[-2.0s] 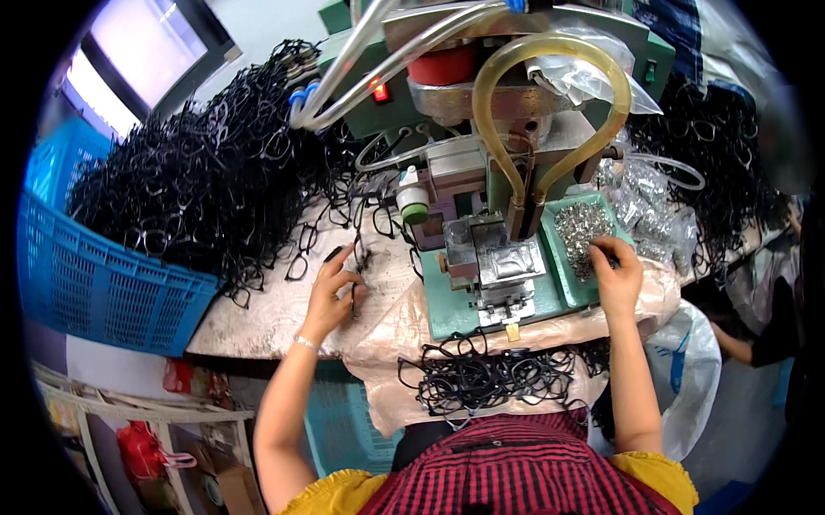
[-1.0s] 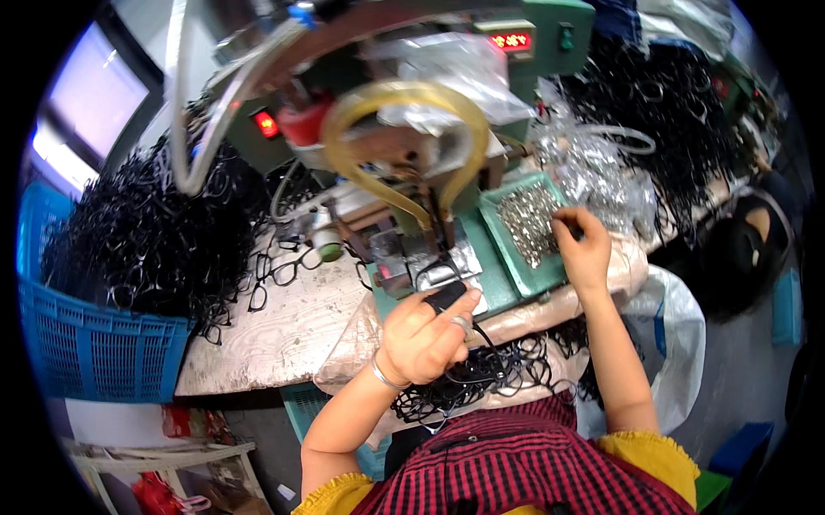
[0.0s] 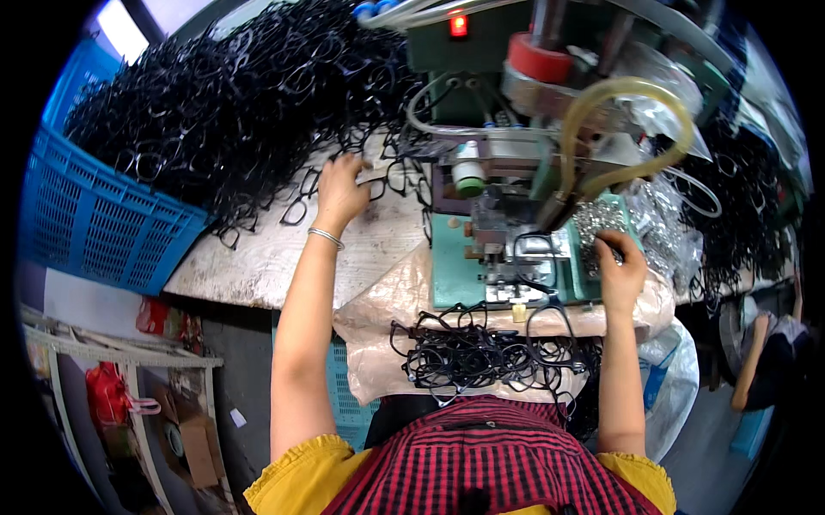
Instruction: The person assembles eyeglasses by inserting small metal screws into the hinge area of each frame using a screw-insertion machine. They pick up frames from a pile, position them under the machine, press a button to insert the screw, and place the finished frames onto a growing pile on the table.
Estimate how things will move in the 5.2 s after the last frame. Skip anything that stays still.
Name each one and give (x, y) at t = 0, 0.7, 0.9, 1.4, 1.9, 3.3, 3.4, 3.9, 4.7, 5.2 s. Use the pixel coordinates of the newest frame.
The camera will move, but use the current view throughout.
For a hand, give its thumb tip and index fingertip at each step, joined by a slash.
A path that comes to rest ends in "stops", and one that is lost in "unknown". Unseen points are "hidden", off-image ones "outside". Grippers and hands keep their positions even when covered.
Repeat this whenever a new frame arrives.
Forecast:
black eyeglass frame: (362, 187) (376, 223) (448, 171) (448, 246) (398, 260) (540, 297) stops
black eyeglass frame: hidden (382, 198) (382, 198) (382, 198) (382, 198) (382, 198) (382, 198) (382, 198) (350, 212) (396, 222)
left hand: (362, 180)/(356, 167) (353, 222)/(364, 211) (437, 203)/(442, 179) (465, 230)/(474, 214) (386, 266)/(396, 254) (530, 319)/(545, 308) (531, 317)/(545, 307) (429, 334)/(419, 300) (347, 215)/(341, 215) (381, 217)/(386, 204)
right hand: (602, 244)/(603, 238) (554, 226)/(572, 197) (552, 226)/(568, 191) (597, 242)/(603, 237) (598, 241)/(597, 232) (604, 244)/(607, 243) (588, 243)/(592, 236) (610, 241)/(614, 234) (617, 286)/(621, 278) (554, 228)/(572, 198)

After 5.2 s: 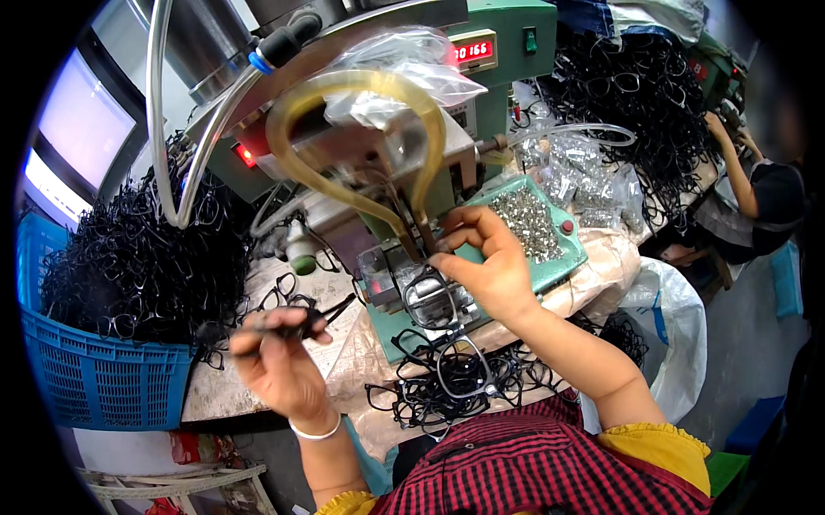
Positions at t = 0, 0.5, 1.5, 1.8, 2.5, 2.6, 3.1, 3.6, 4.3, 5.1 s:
black eyeglass frame: (286, 330) (282, 275) (441, 328) (446, 333) (446, 333) (446, 333) (446, 333) hidden hidden hidden
black eyeglass frame: hidden hidden (288, 326) (288, 326) (288, 319) (296, 322) (282, 336) (439, 329) stops
left hand: (275, 331)/(273, 319) (268, 293)/(267, 274) (442, 348)/(448, 341) (349, 305)/(333, 287) (284, 318)/(277, 322) (298, 333)/(295, 340) (278, 346)/(278, 328) (433, 353)/(441, 349) (435, 339)/(430, 324) (281, 299)/(283, 292)
right hand: (437, 261)/(445, 222) (426, 264)/(430, 219) (481, 219)/(483, 214) (545, 217)/(540, 210) (541, 241)/(540, 233) (539, 263)/(535, 255) (436, 262)/(442, 213) (509, 248)/(509, 227) (510, 226)/(510, 220) (512, 241)/(518, 227)

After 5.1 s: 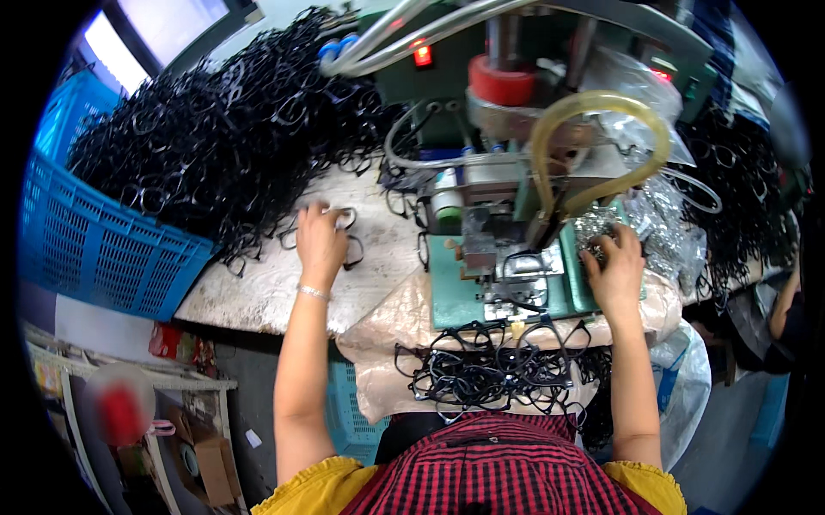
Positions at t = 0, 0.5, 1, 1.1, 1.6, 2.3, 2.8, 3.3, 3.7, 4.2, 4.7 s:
black eyeglass frame: (348, 236) (339, 276) (485, 410) (417, 296) (407, 192) (528, 312) (537, 317) (537, 317) (537, 317) (537, 317) hidden
black eyeglass frame: (299, 232) (299, 232) (299, 232) (299, 232) (299, 232) (299, 232) (299, 232) (299, 232) (333, 243) (372, 261) (546, 314)
left hand: (339, 224)/(343, 218) (314, 247)/(331, 253) (486, 400)/(503, 386) (418, 310)/(430, 302) (385, 220)/(388, 189) (514, 331)/(531, 324) (442, 241)/(404, 207) (429, 226)/(387, 197) (332, 250)/(328, 248) (356, 253)/(369, 223) (518, 332)/(532, 327)
right hand: (592, 255)/(601, 244) (609, 251)/(611, 246) (614, 246)/(611, 236) (597, 239)/(595, 227) (534, 246)/(560, 205) (611, 245)/(615, 243) (626, 255)/(625, 245) (610, 258)/(611, 250) (608, 291)/(608, 281) (544, 245)/(566, 202) (599, 261)/(605, 247)

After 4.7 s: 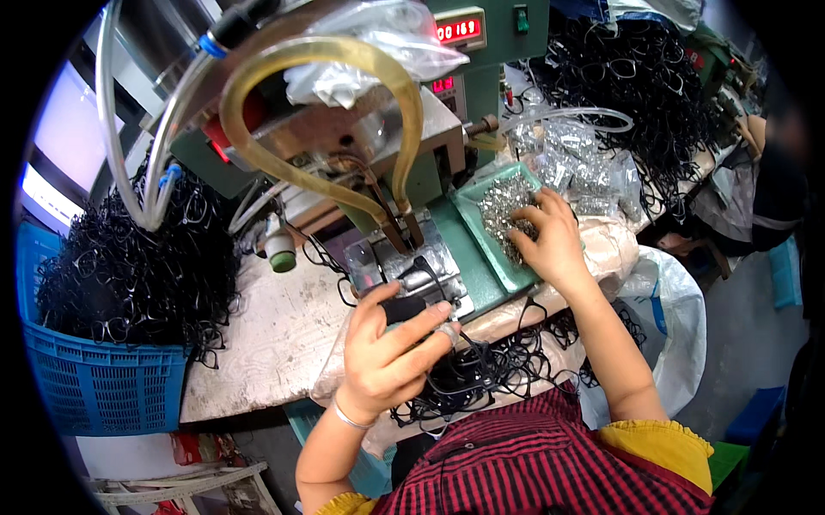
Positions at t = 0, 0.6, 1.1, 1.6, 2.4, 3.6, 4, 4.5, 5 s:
black eyeglass frame: hidden hidden (288, 242) (262, 292) (265, 292) (440, 327) stops
black eyeglass frame: hidden hidden hidden hidden hidden (288, 295) (288, 295) (293, 304) (295, 326)
left hand: (435, 344)/(443, 336) (335, 340)/(317, 328) (297, 243)/(284, 239) (264, 304)/(263, 305) (290, 295)/(276, 283) (444, 343)/(448, 329) (258, 333)/(257, 326) (298, 310)/(299, 300) (292, 303)/(295, 304)
right hand: (517, 234)/(519, 217) (536, 213)/(540, 212) (519, 208)/(516, 202) (498, 258)/(495, 246) (416, 262)/(423, 223) (508, 220)/(501, 211) (528, 209)/(526, 201) (569, 246)/(567, 238) (443, 241)/(444, 224)

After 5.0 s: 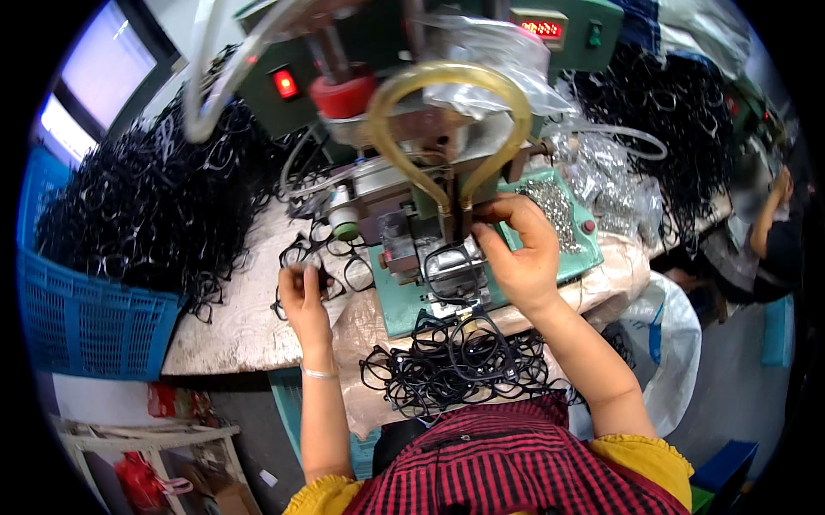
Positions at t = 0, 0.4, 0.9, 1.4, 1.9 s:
black eyeglass frame: (304, 288) (308, 229) (465, 303) (474, 313) hidden
left hand: (306, 264)/(309, 266) (301, 254)/(293, 241) (465, 324)/(469, 321) (390, 347)/(383, 327) (309, 267)/(299, 238)
right hand: (481, 225)/(485, 209) (463, 238)/(479, 198) (545, 230)/(550, 218) (566, 220)/(570, 215) (504, 217)/(505, 205)

